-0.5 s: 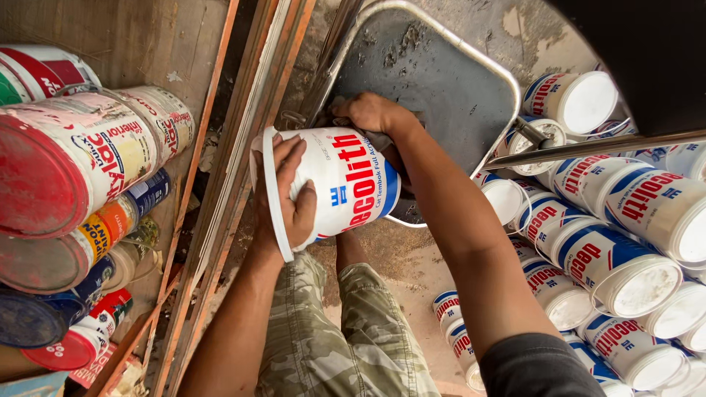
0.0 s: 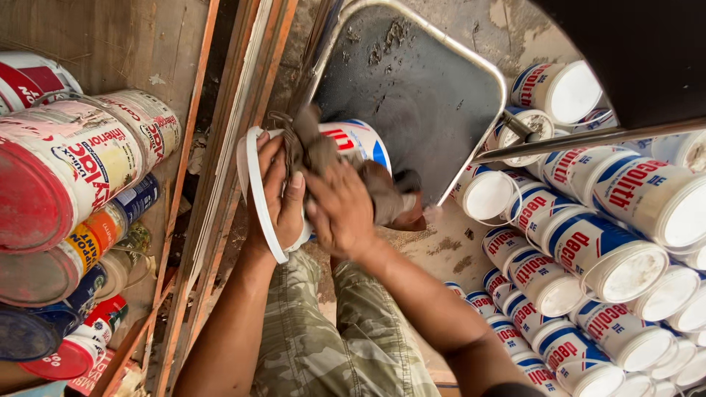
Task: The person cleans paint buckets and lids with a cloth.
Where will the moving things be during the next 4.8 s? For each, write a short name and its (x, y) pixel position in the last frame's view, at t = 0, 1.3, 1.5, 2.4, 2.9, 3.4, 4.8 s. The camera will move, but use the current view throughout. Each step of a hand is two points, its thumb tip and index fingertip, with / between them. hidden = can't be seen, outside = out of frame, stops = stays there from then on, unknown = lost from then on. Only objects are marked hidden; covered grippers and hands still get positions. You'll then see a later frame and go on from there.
white Decolith paint bucket: (313, 182) (298, 186) (307, 176) (322, 181) (313, 194) (315, 190) (385, 207)
brown cleaning cloth: (344, 171) (358, 129) (342, 180) (343, 205) (320, 137) (372, 134) (353, 266)
left hand: (300, 180)/(293, 146) (265, 181)/(263, 147) (280, 166)/(278, 132) (310, 178)/(313, 145) (312, 192)/(295, 150) (339, 197)/(330, 155) (373, 313)/(387, 299)
right hand: (308, 210)/(299, 175) (343, 141)/(341, 154) (298, 237)/(299, 188) (334, 247)/(344, 206) (276, 126)/(270, 135) (350, 140)/(354, 142) (370, 273)/(364, 267)

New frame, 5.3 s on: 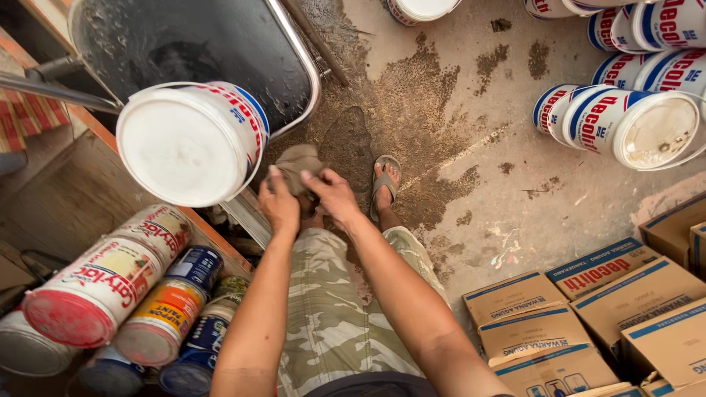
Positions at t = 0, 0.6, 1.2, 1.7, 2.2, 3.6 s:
white Decolith paint bucket: (194, 138) (194, 138) (190, 137) (191, 135) (162, 118) (187, 119)
brown cleaning cloth: (298, 172) (320, 193) (251, 158) (258, 134) (197, 85) (259, 145)
left hand: (277, 173)/(280, 180) (291, 213)/(260, 202) (168, 159)/(113, 138) (171, 153)/(109, 130) (119, 134)/(80, 121) (163, 138)/(104, 130)
right hand: (304, 175)/(309, 183) (309, 211)/(323, 190) (251, 159)/(250, 143) (257, 138)/(257, 135) (177, 94)/(188, 88) (259, 129)/(260, 142)

